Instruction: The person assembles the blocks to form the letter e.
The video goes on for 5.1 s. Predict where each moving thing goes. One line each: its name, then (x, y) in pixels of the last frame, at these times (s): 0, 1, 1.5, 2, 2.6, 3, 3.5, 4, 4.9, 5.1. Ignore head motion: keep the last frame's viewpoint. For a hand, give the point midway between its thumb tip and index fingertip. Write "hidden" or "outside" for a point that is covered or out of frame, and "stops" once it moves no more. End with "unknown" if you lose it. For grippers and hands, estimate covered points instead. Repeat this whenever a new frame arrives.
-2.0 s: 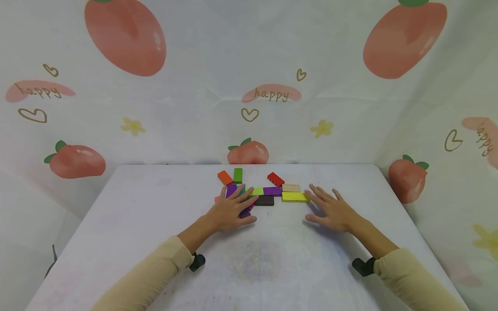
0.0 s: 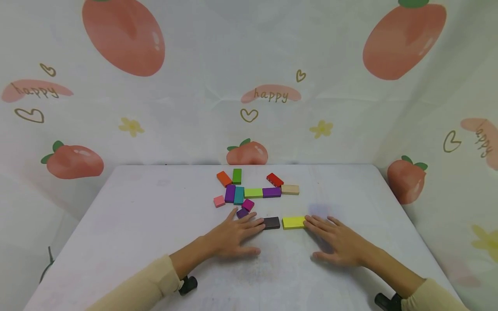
black rectangular block: (270, 223) (272, 232) hidden hidden (272, 235) stops
long yellow block: (296, 222) (297, 231) stops
small dark purple square block: (243, 213) (243, 213) (243, 213) (243, 213) (243, 214) (244, 217) (249, 229) (255, 234) stops
right hand: (306, 240) (306, 252) stops

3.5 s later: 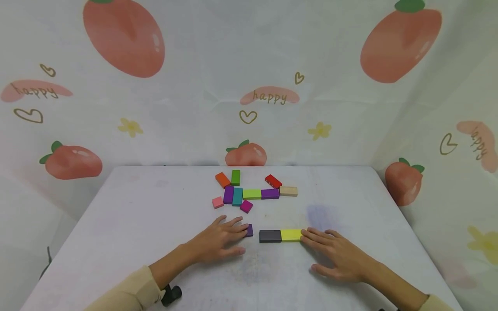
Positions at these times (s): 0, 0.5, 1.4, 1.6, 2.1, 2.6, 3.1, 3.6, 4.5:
small dark purple square block: (247, 230) (253, 235) stops
beige wooden block: (289, 191) (289, 191) (289, 191) (289, 191) (289, 191) (289, 191) (290, 191) (292, 197) (298, 208)
left hand: (245, 244) (251, 249) (253, 248) (254, 248) (272, 216) (286, 201) (290, 199) unknown

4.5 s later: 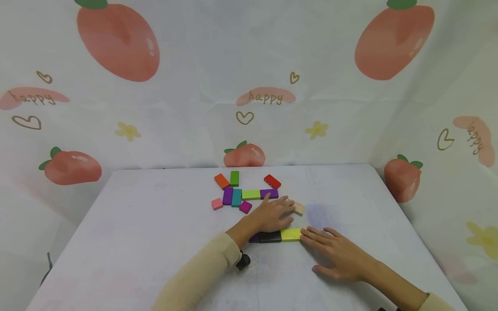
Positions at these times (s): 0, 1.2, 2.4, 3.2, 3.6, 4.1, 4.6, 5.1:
beige wooden block: (296, 207) (304, 219) stops
purple rectangular block: (269, 194) (269, 194) (269, 194) (269, 194) (269, 194) (269, 194) (272, 195) (279, 197)
left hand: (293, 215) (299, 224) (300, 225) (299, 224) (299, 222) (273, 201) (273, 204) (277, 205)

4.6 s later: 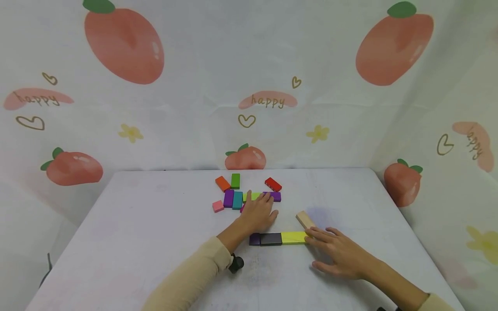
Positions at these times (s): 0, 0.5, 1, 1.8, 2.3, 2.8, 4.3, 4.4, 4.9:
purple rectangular block: (273, 197) (280, 199) (288, 204) stops
lime green block: (252, 196) (252, 196) (252, 196) (252, 196) (252, 196) (252, 196) (263, 198) (265, 198) (271, 200)
left hand: (274, 206) (278, 207) (284, 211) (288, 213) (288, 214) (288, 213) (260, 209) (262, 209) (267, 212)

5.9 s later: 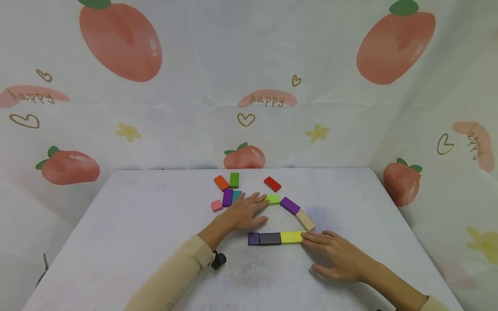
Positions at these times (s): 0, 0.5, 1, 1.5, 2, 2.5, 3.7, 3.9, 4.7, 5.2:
small magenta square block: hidden hidden hidden (244, 212) (232, 214) stops
red rectangular block: (272, 184) (272, 184) (272, 184) (272, 184) (272, 184) (272, 184) (260, 184) (258, 184) (251, 195) (250, 204)

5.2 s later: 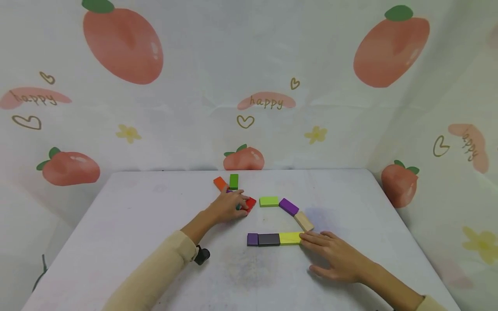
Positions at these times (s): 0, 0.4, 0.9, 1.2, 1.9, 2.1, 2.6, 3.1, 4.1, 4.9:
small magenta square block: (229, 216) (229, 216) (229, 216) (229, 216) (229, 216) (229, 216) (229, 216) (226, 221) (223, 226) hidden
teal rectangular block: (238, 205) (238, 205) (238, 205) (238, 205) (238, 205) (238, 205) (236, 201) (238, 208) (237, 225) (243, 230)
left hand: (246, 213) (246, 220) (247, 219) (248, 218) (249, 218) (249, 215) (235, 204) (236, 211) (234, 229) (239, 234)

